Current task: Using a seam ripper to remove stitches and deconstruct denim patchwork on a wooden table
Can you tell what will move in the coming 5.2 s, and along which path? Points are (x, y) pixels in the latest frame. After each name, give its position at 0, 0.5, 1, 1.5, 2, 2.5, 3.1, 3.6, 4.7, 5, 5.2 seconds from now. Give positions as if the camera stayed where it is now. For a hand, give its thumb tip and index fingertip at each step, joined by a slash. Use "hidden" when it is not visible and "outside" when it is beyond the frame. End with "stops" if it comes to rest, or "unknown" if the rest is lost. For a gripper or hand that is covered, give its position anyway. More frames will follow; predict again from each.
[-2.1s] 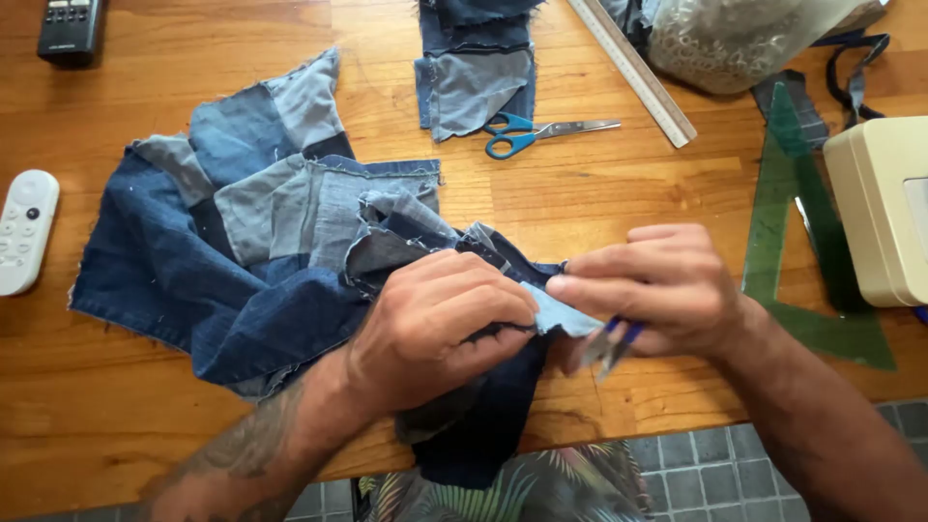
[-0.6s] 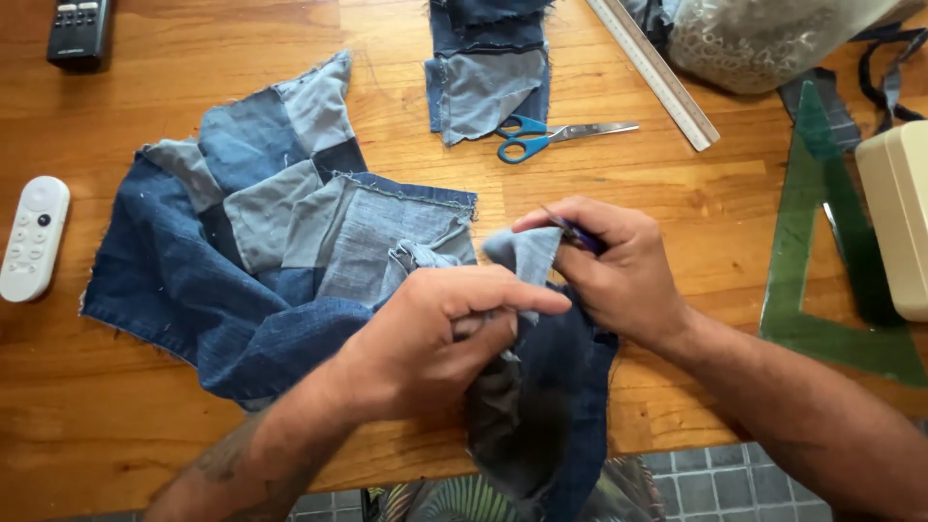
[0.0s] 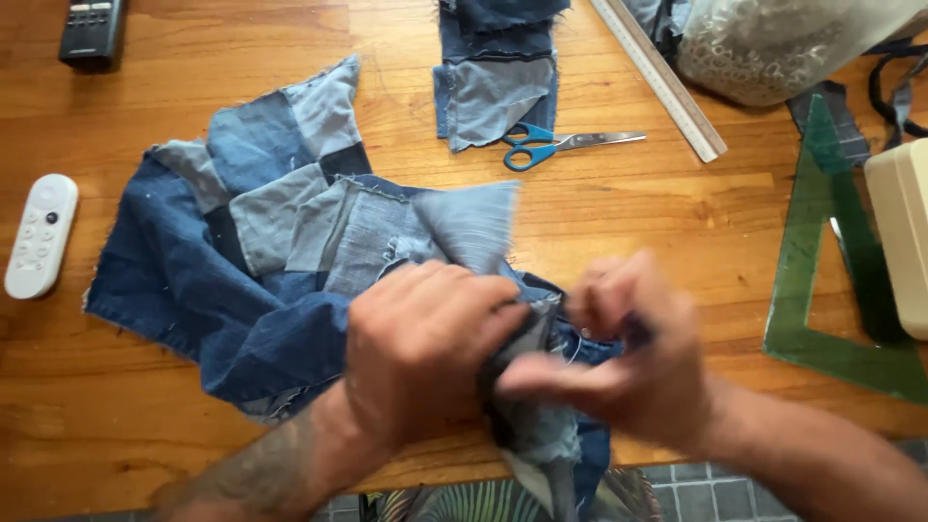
denim patchwork fabric: (319, 261) (370, 334) (378, 281) (618, 379) (595, 364) (590, 340) (583, 343) (571, 330) (564, 318) stops
blue-handled thread snips: (632, 328) (694, 234) (750, 209) (801, 186) (495, 238) (522, 261) (505, 244) (505, 224) (504, 203) stops
small blue denim square: hidden hidden hidden (440, 322) (418, 298) (422, 311) (423, 318) (417, 309) (414, 306) stops
left hand: (526, 301)/(506, 310) (477, 233)/(465, 223) outside (486, 295)/(476, 304) (461, 267)/(466, 257) (462, 297)/(460, 298) (455, 275)/(455, 283) (448, 268)/(448, 278) (446, 259)/(446, 271) stops
right hand: (527, 350)/(614, 324) (622, 219)/(680, 224) (499, 415)/(544, 372) (665, 199)/(770, 205) (512, 237)/(478, 227) (510, 286)/(503, 248) (483, 274)/(476, 235) (502, 237)/(486, 224) (493, 201)/(487, 222) stops

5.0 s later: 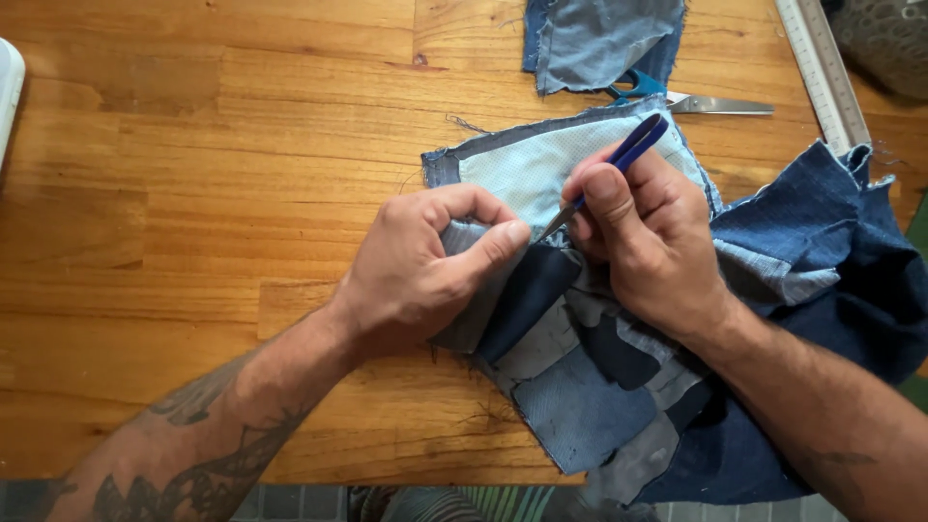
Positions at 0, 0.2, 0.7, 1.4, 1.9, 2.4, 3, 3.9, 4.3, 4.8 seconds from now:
denim patchwork fabric: (660, 334) (658, 334) (654, 337) (669, 301) stops
blue-handled thread snips: (603, 175) (602, 172) (602, 175) (577, 181) (573, 181) stops
small blue denim square: (471, 283) (468, 281) (463, 278) (445, 252) (446, 247) (447, 247) (447, 244) (440, 239) stops
left hand: (524, 229)/(514, 245) (520, 225)/(511, 241) (513, 215)/(503, 231) (497, 193)/(488, 207) (500, 190)/(489, 205) (499, 189)/(486, 204) (494, 184)/(485, 200) (491, 179)/(484, 194) stops
right hand: (594, 169)/(572, 195) (596, 167)/(572, 189) (588, 170)/(570, 189) (572, 175)/(549, 192) (567, 173)/(547, 197) (564, 173)/(542, 196) (567, 170)/(545, 193) (569, 165)/(543, 189) stops

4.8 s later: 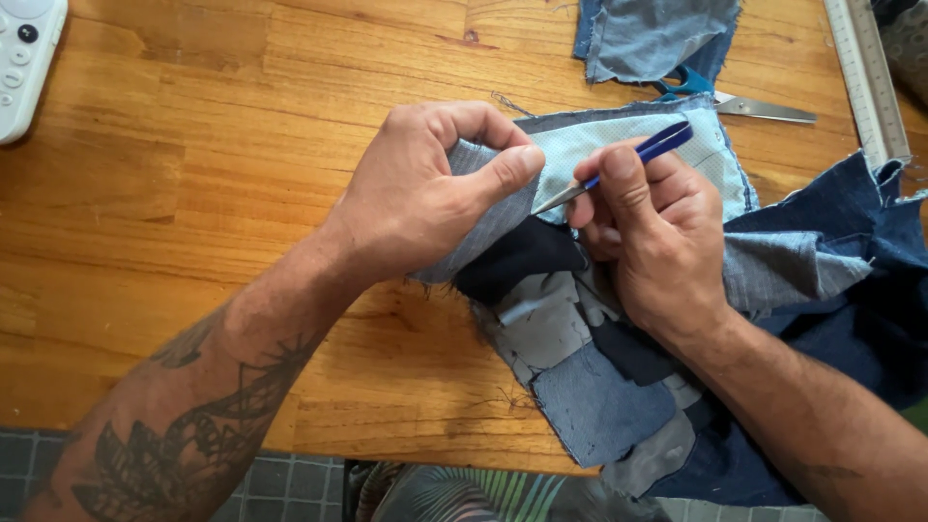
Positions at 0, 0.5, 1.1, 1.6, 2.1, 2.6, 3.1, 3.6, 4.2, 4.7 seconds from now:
denim patchwork fabric: (718, 297) (719, 296) (737, 301) (716, 297) (707, 302) (698, 292) stops
blue-handled thread snips: (615, 168) (617, 167) (638, 154) (616, 156) (598, 162) (596, 161) (593, 159) (591, 159) (582, 158) (582, 157)
small blue denim square: (481, 212) (487, 212) (487, 206) (473, 191) (470, 195) (467, 184) (465, 180) (464, 175) (461, 171) (458, 169)
left hand: (542, 154)/(530, 170) (545, 155)/(530, 171) (542, 148)/(529, 164) (519, 134)/(514, 149) (526, 134)/(516, 145) (520, 121)/(507, 133) (519, 115)/(506, 128) (514, 108)/(500, 120) (512, 104)/(500, 118) (507, 101)/(495, 114)
right hand: (619, 151)/(582, 176) (618, 152)/(582, 177) (643, 123)/(606, 160) (624, 139)/(581, 166) (597, 143)/(567, 166) (595, 142)/(561, 167) (594, 139)/(562, 163) (590, 139)/(558, 164) (582, 141)/(547, 161) (584, 137)/(546, 162)

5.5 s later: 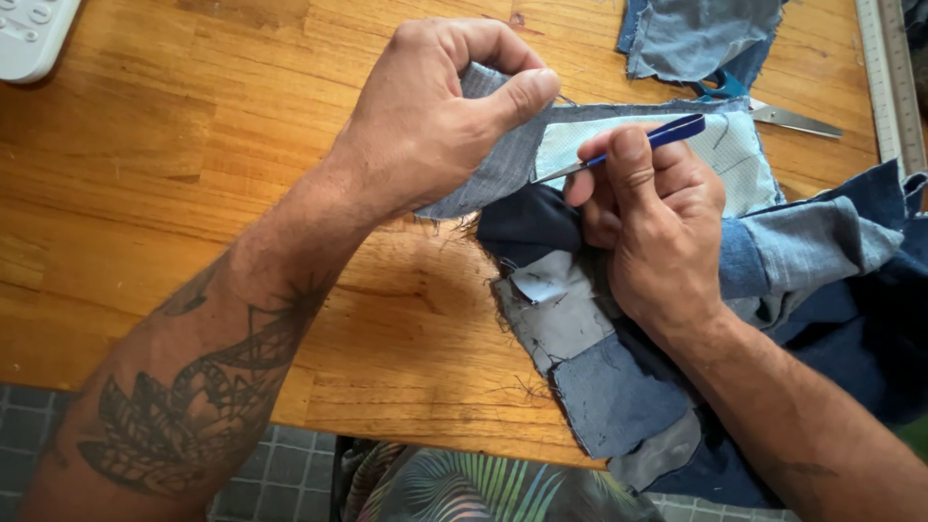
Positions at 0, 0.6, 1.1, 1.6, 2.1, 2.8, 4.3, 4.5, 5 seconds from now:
denim patchwork fabric: (728, 290) (731, 293) (786, 309) (755, 298) (745, 303) (755, 299) (756, 295) (776, 304) (742, 292)
blue-handled thread snips: (624, 151) (625, 152) (716, 139) (679, 159) (662, 166) (664, 164) (652, 158) (670, 149) (646, 149)
small blue denim square: (493, 148) (494, 148) (556, 214) (539, 199) (534, 201) (532, 196) (519, 164) (514, 170) (512, 154)
left hand: (557, 81)/(538, 95) (556, 75)/(538, 94) (588, 236)/(556, 239) (571, 180)/(532, 204) (570, 173)/(505, 191) (575, 171)/(502, 188) (560, 136)/(509, 169) (557, 141)/(508, 171) (559, 127)/(525, 159)
right hand: (627, 132)/(584, 153) (633, 126)/(591, 149) (708, 111)/(655, 162) (683, 140)/(642, 170) (658, 143)/(626, 181) (668, 134)/(626, 176) (647, 140)/(610, 171) (678, 111)/(626, 157) (646, 127)/(609, 163)

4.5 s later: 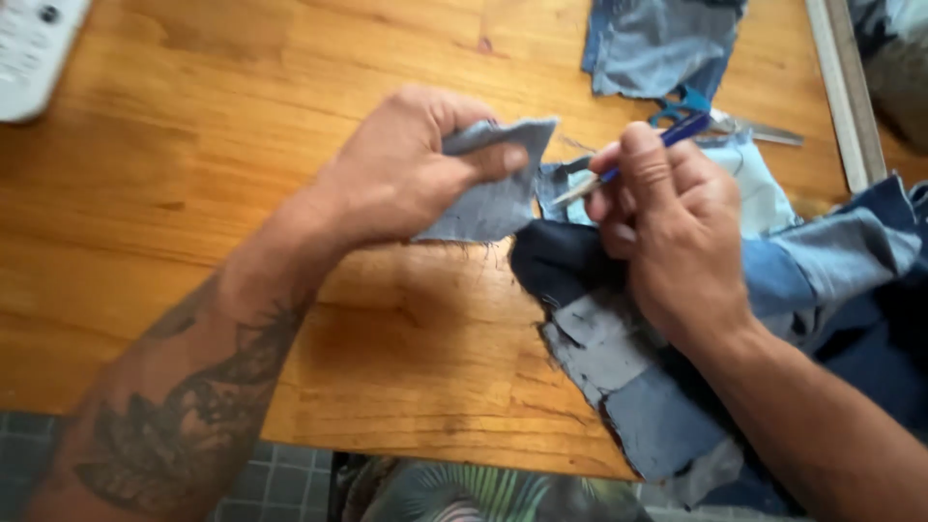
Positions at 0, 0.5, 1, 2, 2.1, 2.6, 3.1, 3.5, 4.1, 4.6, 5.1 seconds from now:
denim patchwork fabric: (754, 304) (718, 293) (718, 296) (716, 296) (722, 320) stops
blue-handled thread snips: (635, 160) (614, 159) (608, 158) (594, 158) (598, 154) (601, 155) (602, 153) (651, 139) (549, 11) outside outside
small blue denim square: (487, 183) (485, 168) (483, 161) (468, 140) (442, 107) (393, 39) outside (403, 11) (414, 122) outside outside
left hand: (529, 154)/(483, 184) (530, 141)/(499, 171) (524, 131)/(474, 160) (505, 104)/(482, 128) (484, 74)/(474, 93) (406, 18)/outside outside (389, 13)/(378, 30) (383, 104)/(367, 95) outside outside
right hand: (640, 124)/(595, 167) (612, 139)/(581, 173) (604, 136)/(577, 170) (593, 137)/(561, 166) (596, 136)/(563, 165) (607, 132)/(567, 157) (605, 129)/(571, 155) (639, 133)/(617, 111) (456, 59)/(495, 21) outside outside

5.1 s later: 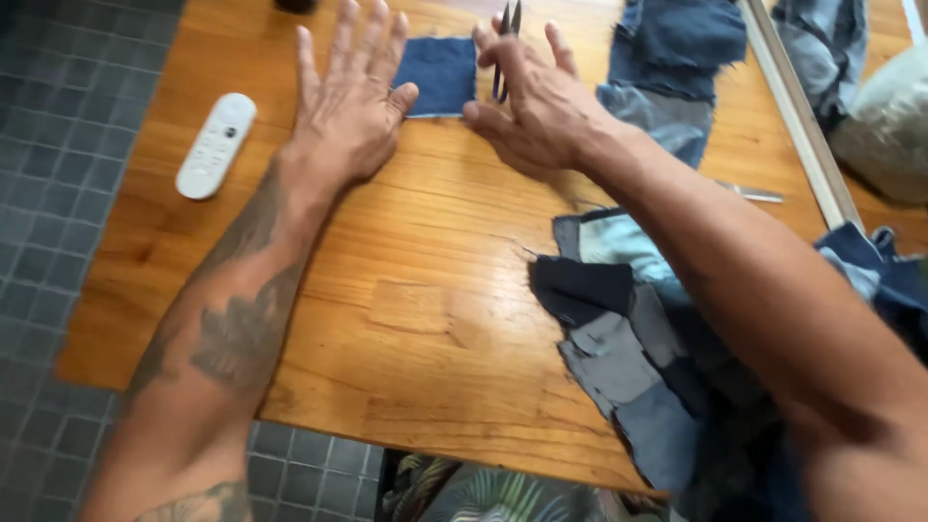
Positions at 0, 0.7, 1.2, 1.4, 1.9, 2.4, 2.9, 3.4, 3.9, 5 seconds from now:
denim patchwork fabric: (689, 355) (766, 377) (735, 366) (761, 386) (724, 358) (724, 342) (730, 332) (720, 315) (715, 316) (703, 310)
blue-handled thread snips: (505, 51) (830, 247) (672, 300) (732, 330) (657, 236) (651, 245) (658, 249) (650, 247) (653, 240) (646, 243)
left hand: (421, 86)/(407, 16) (642, 230)/(648, 227) (597, 368)/(594, 357) (622, 351)/(615, 338) (591, 282)/(591, 274) (589, 307)/(601, 278) (586, 283)/(581, 286) (586, 282)/(586, 279) (580, 270)/(579, 271) (577, 257)/(579, 256)
right hand: (470, 107)/(487, 64) (720, 257)/(772, 240) (642, 357)/(663, 345) (691, 330)/(702, 278) (669, 206)/(637, 222) (643, 247)/(618, 232) (653, 250)/(631, 250) (643, 243)/(621, 257) (649, 230)/(623, 251) (647, 231)/(620, 249)

